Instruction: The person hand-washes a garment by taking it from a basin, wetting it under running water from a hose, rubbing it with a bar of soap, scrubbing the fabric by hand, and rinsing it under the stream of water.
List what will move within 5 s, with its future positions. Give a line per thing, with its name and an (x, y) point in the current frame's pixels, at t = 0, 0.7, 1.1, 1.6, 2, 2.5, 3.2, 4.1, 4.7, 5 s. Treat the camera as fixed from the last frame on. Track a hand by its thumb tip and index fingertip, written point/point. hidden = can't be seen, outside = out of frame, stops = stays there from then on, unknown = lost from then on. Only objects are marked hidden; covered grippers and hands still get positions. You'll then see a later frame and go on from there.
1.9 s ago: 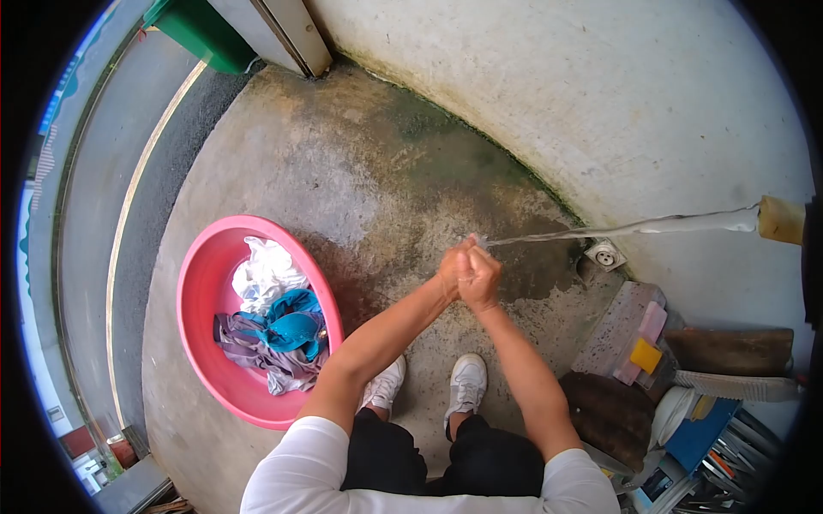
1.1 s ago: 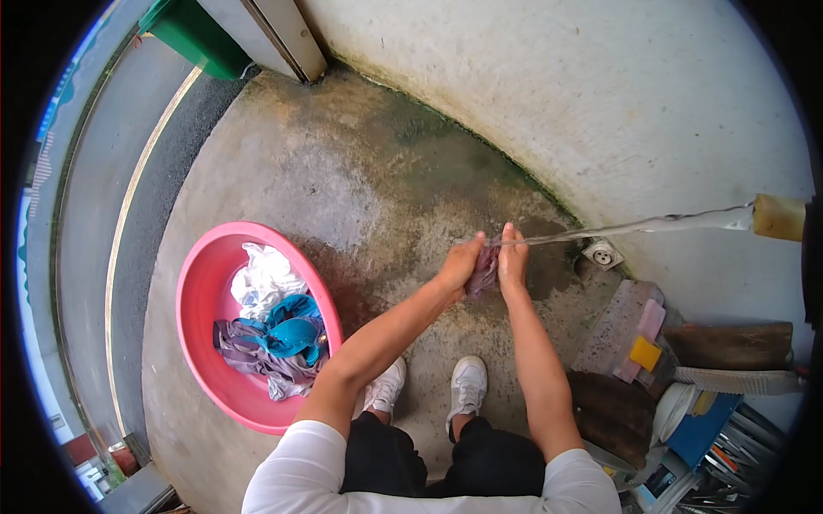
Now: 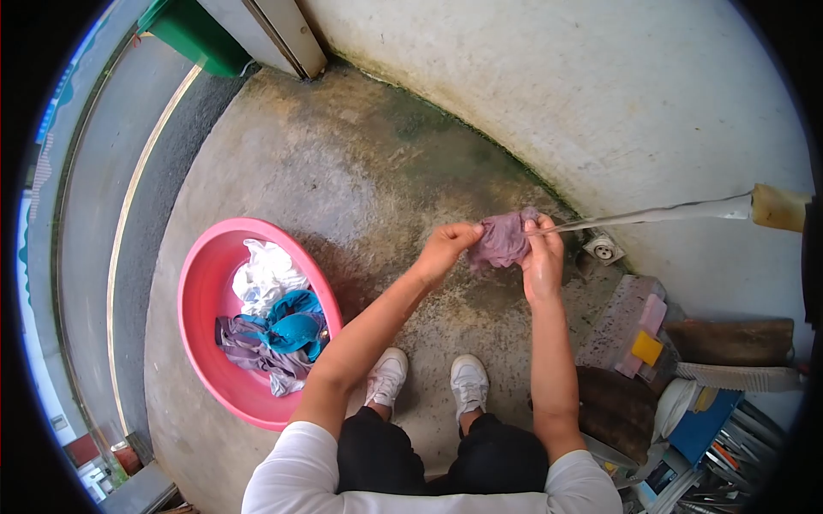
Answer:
small mauve garment: (503, 240) (508, 239) (486, 240) (555, 252) (536, 276) (500, 288) (486, 287) (476, 275) stops
yellow soap bar: (647, 348) (647, 348) (647, 348) (647, 348) (647, 348) (647, 348) (642, 347) (407, 298) (418, 309) (431, 306)
left hand: (476, 225)/(482, 241) (461, 217)/(454, 207) (466, 191)/(511, 215) (551, 188)/(588, 227) (543, 203)/(590, 250) (505, 238)/(545, 260) (487, 240)/(535, 264) (439, 275)/(456, 252) (429, 277)/(449, 251) (445, 277)/(464, 256)
right hand: (529, 223)/(524, 219) (560, 244)/(557, 237) (476, 309)/(478, 299) unknown

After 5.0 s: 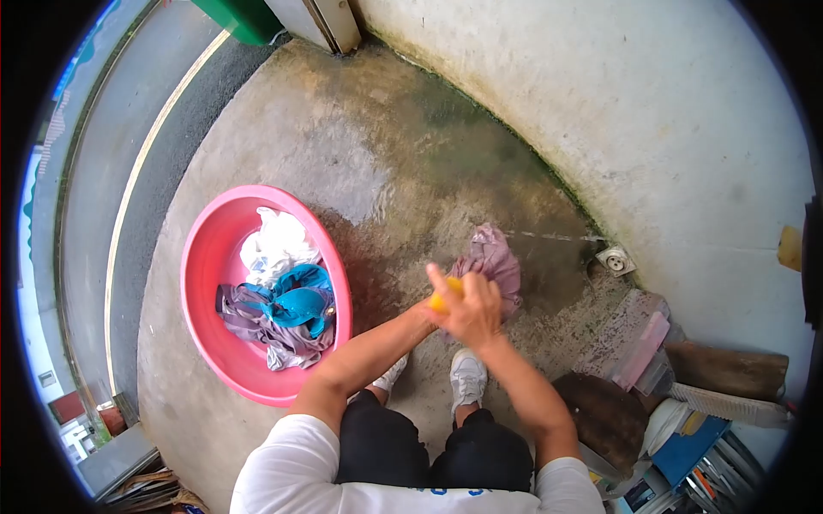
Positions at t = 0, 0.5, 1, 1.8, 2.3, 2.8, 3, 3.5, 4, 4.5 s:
small mauve garment: (491, 267) (478, 276) (469, 271) (455, 274) (453, 256) (474, 267) (474, 270) (498, 261) (490, 252) (472, 247)
yellow soap bar: (446, 294) (518, 265) (497, 296) (481, 247) (491, 283) (506, 285) (499, 286) (449, 267) (491, 303) hidden
left hand: (465, 267)/(485, 248) (472, 256)/(500, 258) (455, 259)/(483, 253) (435, 236)/(479, 228) (426, 221)/(476, 228) (447, 240)/(483, 246) (456, 248)/(488, 262) (459, 249)/(488, 247) (464, 236)/(500, 239) (448, 231)/(479, 235)
right hand: (459, 271)/(481, 237) (497, 260)/(530, 232) (482, 285)/(496, 246) (448, 260)/(471, 219) (471, 280)/(496, 242) (496, 267)/(508, 231) (481, 277)/(491, 241) (449, 264)/(472, 224) (510, 248)/(492, 238) (471, 248)/(479, 229)

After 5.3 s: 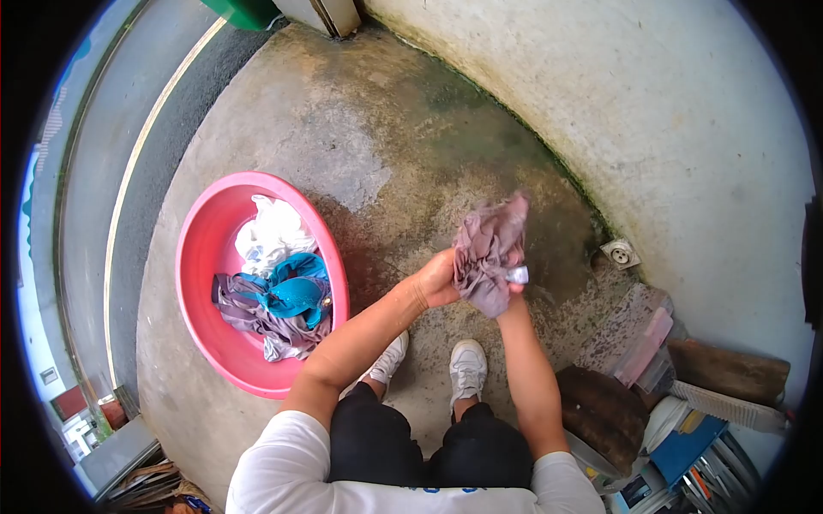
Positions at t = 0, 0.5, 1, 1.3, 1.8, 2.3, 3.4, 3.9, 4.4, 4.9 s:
small mauve garment: (489, 254) (450, 251) (462, 256) (461, 239) (448, 240) (460, 246) (455, 246) (453, 263) (481, 268) (479, 257)
yellow soap bar: hidden (504, 241) (506, 223) (485, 265) (524, 252) (490, 212) (533, 282) (652, 367) stops
left hand: (478, 239)/(508, 245) (447, 221)/(476, 224) (460, 240)/(477, 236) (465, 236)/(474, 231) (429, 207)/(466, 203) (454, 227)/(471, 221) (428, 193)/(465, 202) (465, 248)/(477, 253) (502, 245)/(518, 251) (485, 232)/(509, 228)
right hand: (504, 235)/(481, 229) (487, 245)/(494, 209) (486, 221)/(509, 201) (473, 246)/(490, 219) (505, 243)/(522, 220) (477, 207)/(482, 194) (525, 276)/(518, 257) (649, 377)/(659, 354) (644, 370)/(662, 351) (517, 234)/(520, 219)

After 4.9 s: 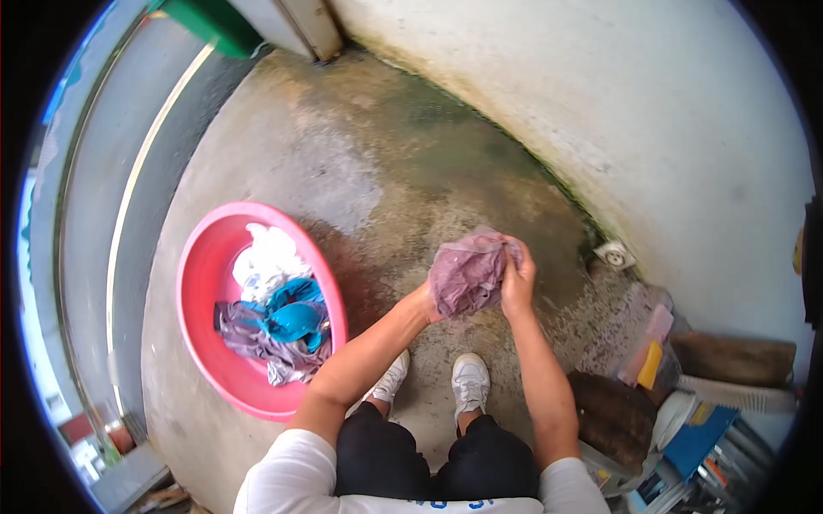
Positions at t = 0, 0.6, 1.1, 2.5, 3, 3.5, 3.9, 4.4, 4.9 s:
small mauve garment: (469, 272) (472, 282) (476, 284) (462, 274) (469, 281) (474, 263) (484, 257) (486, 254) (473, 274)
left hand: (472, 247)/(496, 241) (464, 250)/(474, 261) (472, 259)/(482, 268) (460, 241)/(469, 249) (469, 247)/(480, 256) (463, 217)/(488, 243) (470, 247)/(477, 249) (470, 237)/(473, 238) (478, 231)/(488, 238)
right hand: (506, 247)/(508, 232) (471, 242)/(476, 258) (471, 242)/(474, 256) (437, 295)/(441, 298) (466, 259)/(475, 273) (505, 261)/(508, 232) (510, 238)/(510, 239) (525, 225)/(519, 227) (479, 232)/(483, 251)

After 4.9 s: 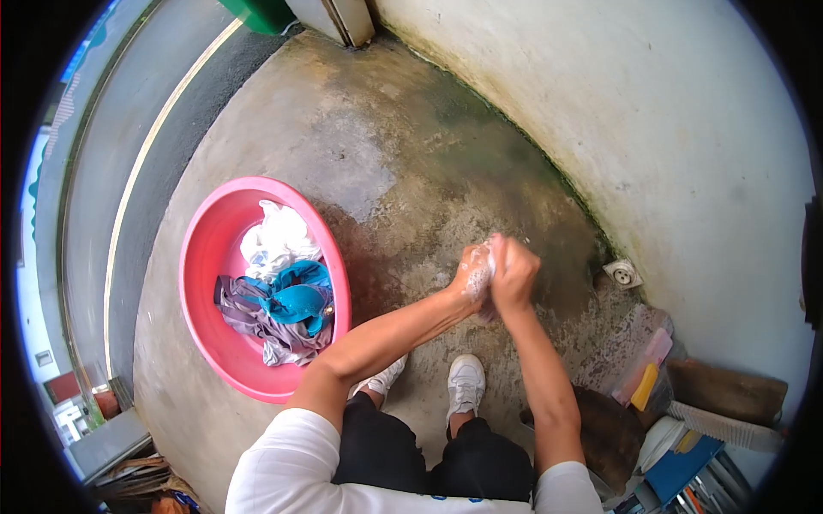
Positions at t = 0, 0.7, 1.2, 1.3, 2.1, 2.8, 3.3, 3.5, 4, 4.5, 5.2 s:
small mauve garment: (486, 276) (492, 284) (508, 278) (507, 282) (513, 271) (517, 256) (516, 256) (499, 264) (509, 272) (480, 292) (489, 280)
left hand: (496, 234)/(505, 242) (500, 254)/(505, 261) (514, 265)/(516, 276) (511, 239)/(518, 257) (494, 260)/(504, 242) (479, 248)/(494, 217) (486, 229)/(497, 232) (499, 243)/(499, 249) (491, 288)/(496, 284) (485, 248)/(496, 251) (495, 255)/(505, 263)
right hand: (499, 235)/(499, 254) (509, 231)/(511, 252) (534, 225)/(530, 249) (561, 234)/(545, 258) (574, 254)/(554, 271) (569, 276)/(577, 273) (581, 261)/(563, 243) (509, 269)/(514, 256) (548, 244)/(547, 255) (481, 247)/(491, 261) (490, 261)/(492, 269)

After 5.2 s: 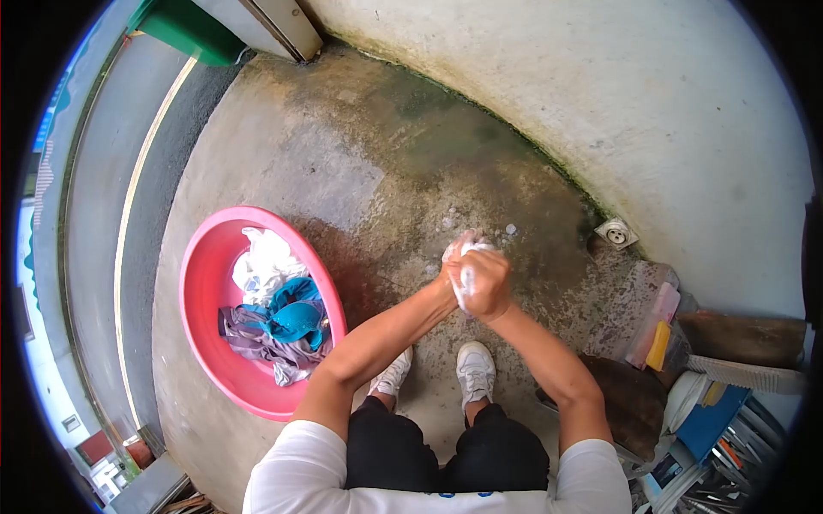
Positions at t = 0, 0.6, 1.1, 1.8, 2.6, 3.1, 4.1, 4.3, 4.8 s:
small mauve garment: (468, 266) (477, 270) (477, 249) (485, 242) (465, 267) (472, 262) (462, 263) (470, 264) (468, 258)
left hand: (471, 238)/(484, 246) (479, 241)/(486, 251) (449, 215)/(461, 226) (465, 228)/(467, 228) (469, 238)/(473, 249) (485, 238)/(484, 232) (467, 230)/(471, 238) (477, 233)/(481, 240) (472, 234)/(475, 243)
right hand: (462, 246)/(467, 254) (481, 220)/(489, 233) (520, 224)/(515, 225) (525, 217)/(515, 222) (457, 249)/(464, 255) (477, 251)/(492, 256) (460, 240)/(467, 246) (479, 224)/(483, 233) (484, 257)/(496, 241)

